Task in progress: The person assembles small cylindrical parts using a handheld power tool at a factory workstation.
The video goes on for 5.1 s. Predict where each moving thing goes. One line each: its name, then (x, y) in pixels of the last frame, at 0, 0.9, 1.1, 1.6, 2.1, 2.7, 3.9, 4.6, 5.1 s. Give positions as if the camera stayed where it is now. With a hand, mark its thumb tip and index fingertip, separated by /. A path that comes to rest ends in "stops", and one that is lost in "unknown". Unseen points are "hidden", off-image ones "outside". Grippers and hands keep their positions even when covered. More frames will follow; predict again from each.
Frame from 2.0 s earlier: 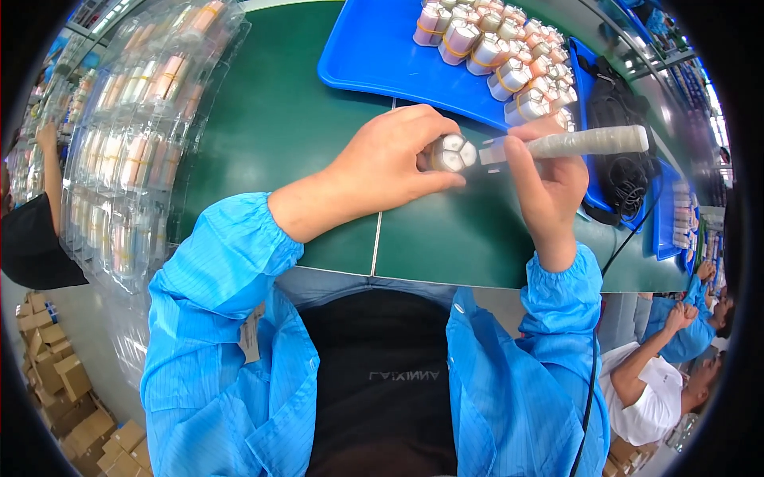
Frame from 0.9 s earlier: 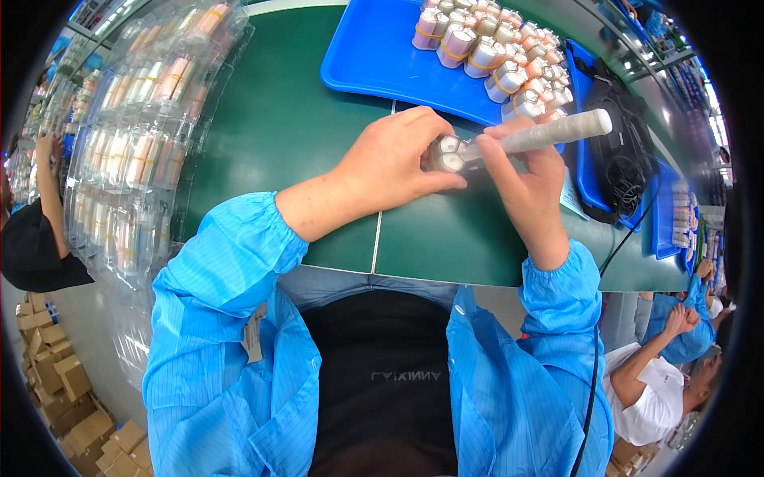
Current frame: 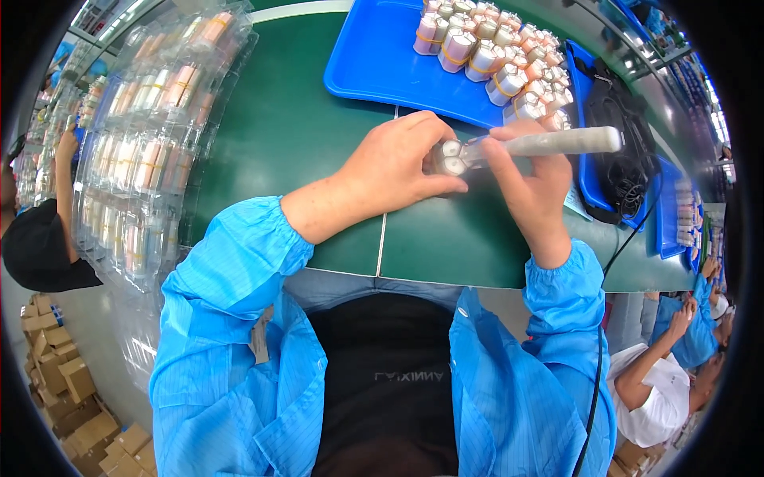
white tape-wrapped hand tool: (544, 144) (541, 153) (555, 147) (538, 140) (569, 132) (555, 144) (544, 138) (555, 140) (538, 141)
right hand: (482, 144)/(498, 137) (478, 151)/(494, 143) (489, 144)/(505, 137) (480, 142)/(495, 136) (519, 126)/(524, 123) (495, 142)/(509, 136) (485, 146)/(499, 140) (497, 139)/(508, 134) (482, 145)/(494, 139)

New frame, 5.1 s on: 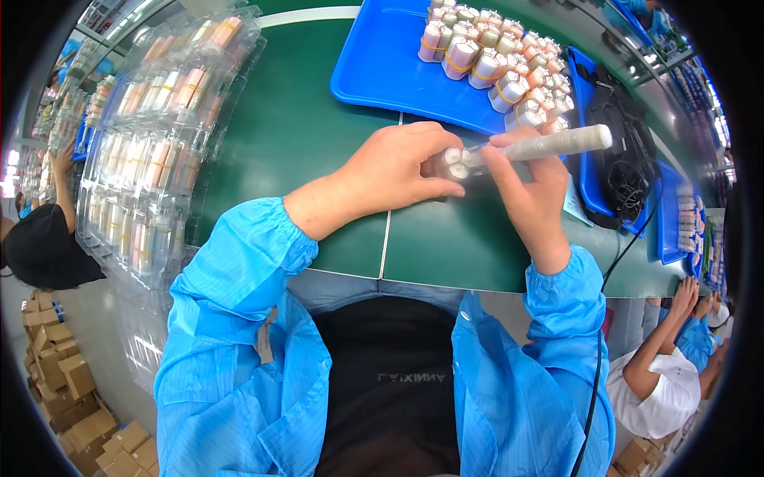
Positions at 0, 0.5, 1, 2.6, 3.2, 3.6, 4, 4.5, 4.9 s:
white tape-wrapped hand tool: (540, 147) (553, 150) (550, 150) (551, 154) (546, 149) (550, 160) (554, 162) (549, 162) (542, 156)
left hand: (458, 193)/(458, 153) (458, 190)/(457, 153) (456, 193)/(457, 153) (459, 189)/(453, 149) (459, 191)/(458, 155) (460, 189)/(453, 151) (459, 188)/(449, 149) (449, 179)/(444, 149) (445, 186)/(450, 151)

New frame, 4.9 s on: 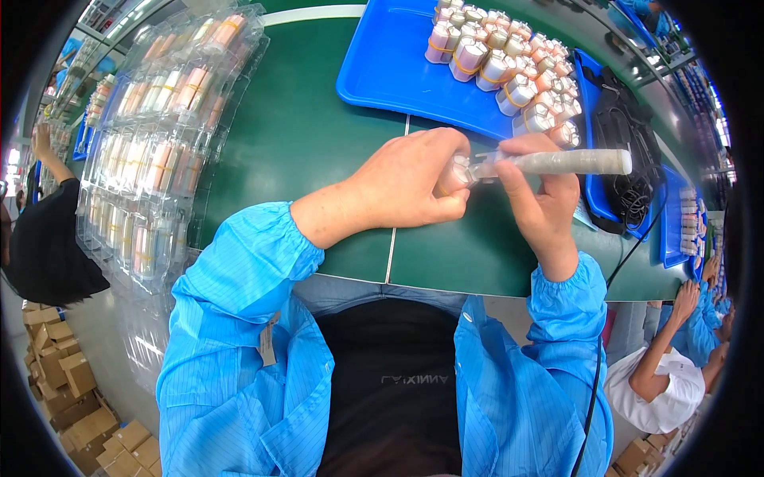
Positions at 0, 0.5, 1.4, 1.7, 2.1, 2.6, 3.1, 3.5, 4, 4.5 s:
white tape-wrapped hand tool: (553, 162) (565, 152) (551, 157) (554, 155) (586, 151) (569, 166) (561, 165) (537, 133) (534, 155) (536, 157)
rubber-banded bundle of pale cylinders: (456, 173) (461, 170) (462, 163) (463, 161) (461, 162) (454, 149) (443, 142) (409, 109) (204, 162) (80, 227)
left hand: (454, 191)/(460, 155) (451, 182)/(470, 149) (461, 179)/(472, 144) (462, 177)/(472, 142) (458, 166)/(476, 140) (433, 170)/(479, 140) (431, 115)/(466, 115) (392, 94)/(434, 88) (218, 184)/(190, 141) (88, 218)/(72, 219)
right hand: (494, 165)/(508, 147) (509, 150)/(521, 143) (493, 156)/(511, 152) (496, 153)/(515, 151) (538, 140)/(542, 140) (512, 158)/(526, 157) (503, 155)/(521, 153) (484, 141)/(500, 139) (492, 156)/(504, 153) (496, 155)/(506, 154)

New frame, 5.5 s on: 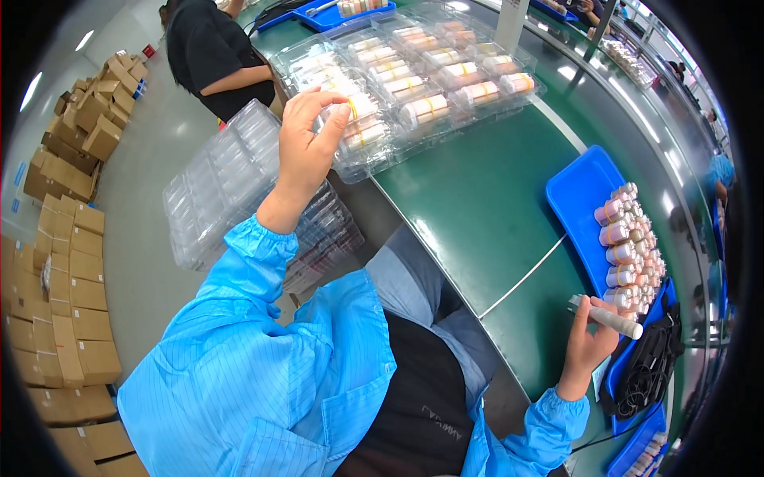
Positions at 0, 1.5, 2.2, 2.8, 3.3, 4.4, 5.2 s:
white tape-wrapped hand tool: (605, 317) (617, 330) (625, 336) (628, 355) (636, 332) (625, 337) (617, 330)
rubber-banded bundle of pale cylinders: (609, 212) (596, 259) (587, 294) (587, 301) (580, 287) stops
left hand: (347, 110)/(342, 102) (590, 268)/(609, 245) (574, 308)/(591, 289) (577, 317)/(595, 294) (585, 284)/(592, 273) (564, 307)/(588, 286) (566, 307)/(587, 284)
right hand: (586, 298)/(591, 302) (593, 298)/(606, 302) (609, 316)/(614, 315) (613, 331)/(617, 328) (618, 307)/(620, 310) (605, 304)/(613, 311) (594, 299)/(604, 306)

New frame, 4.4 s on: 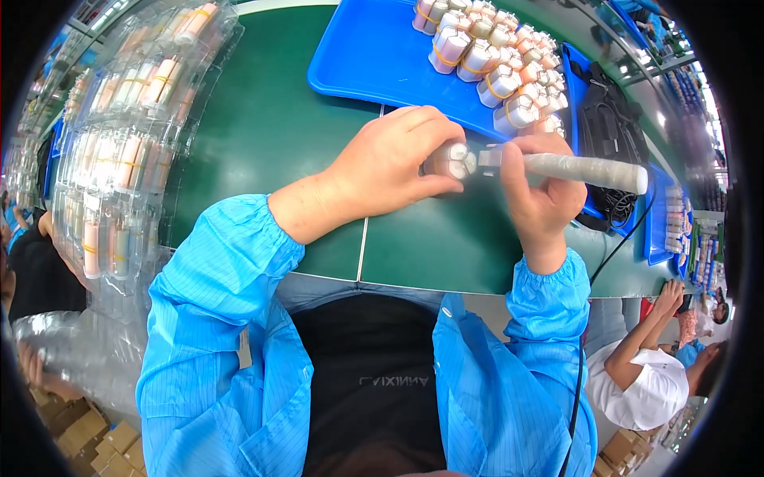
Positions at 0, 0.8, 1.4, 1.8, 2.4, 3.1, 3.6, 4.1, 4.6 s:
white tape-wrapped hand tool: (561, 167) (542, 164) (544, 155) (540, 151) (551, 156) (563, 153) (552, 158) (545, 148) (546, 143)
right hand: (500, 145)/(518, 145) (479, 148)/(500, 147) (483, 141)/(502, 141) (481, 139)/(498, 143) (491, 141)/(505, 141) (504, 136)/(519, 138) (487, 143)/(504, 143) (483, 139)/(501, 138) (488, 135)/(502, 135)

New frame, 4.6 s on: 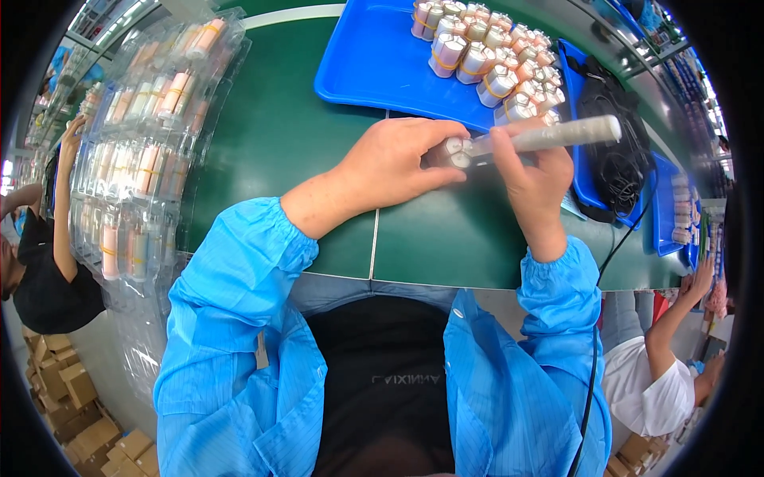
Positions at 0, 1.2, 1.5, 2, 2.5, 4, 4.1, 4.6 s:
white tape-wrapped hand tool: (546, 137) (565, 124) (555, 149) (545, 139) (574, 128) (572, 135) stops
rubber-banded bundle of pale cylinders: (454, 153) (456, 156) (458, 155) (458, 154) (451, 147) (445, 132) (445, 133) (459, 149)
left hand: (456, 178)/(466, 134) (461, 180)/(468, 134) (458, 179)/(467, 138) (458, 180)/(474, 126) (457, 145)/(467, 115) (426, 95)/(465, 105) (425, 94)/(466, 106) (455, 168)/(468, 127)
right hand: (490, 133)/(502, 133) (526, 119)/(529, 117) (491, 142)/(506, 139) (487, 135)/(502, 134) (531, 114)/(532, 114) (525, 123)/(531, 121) stops

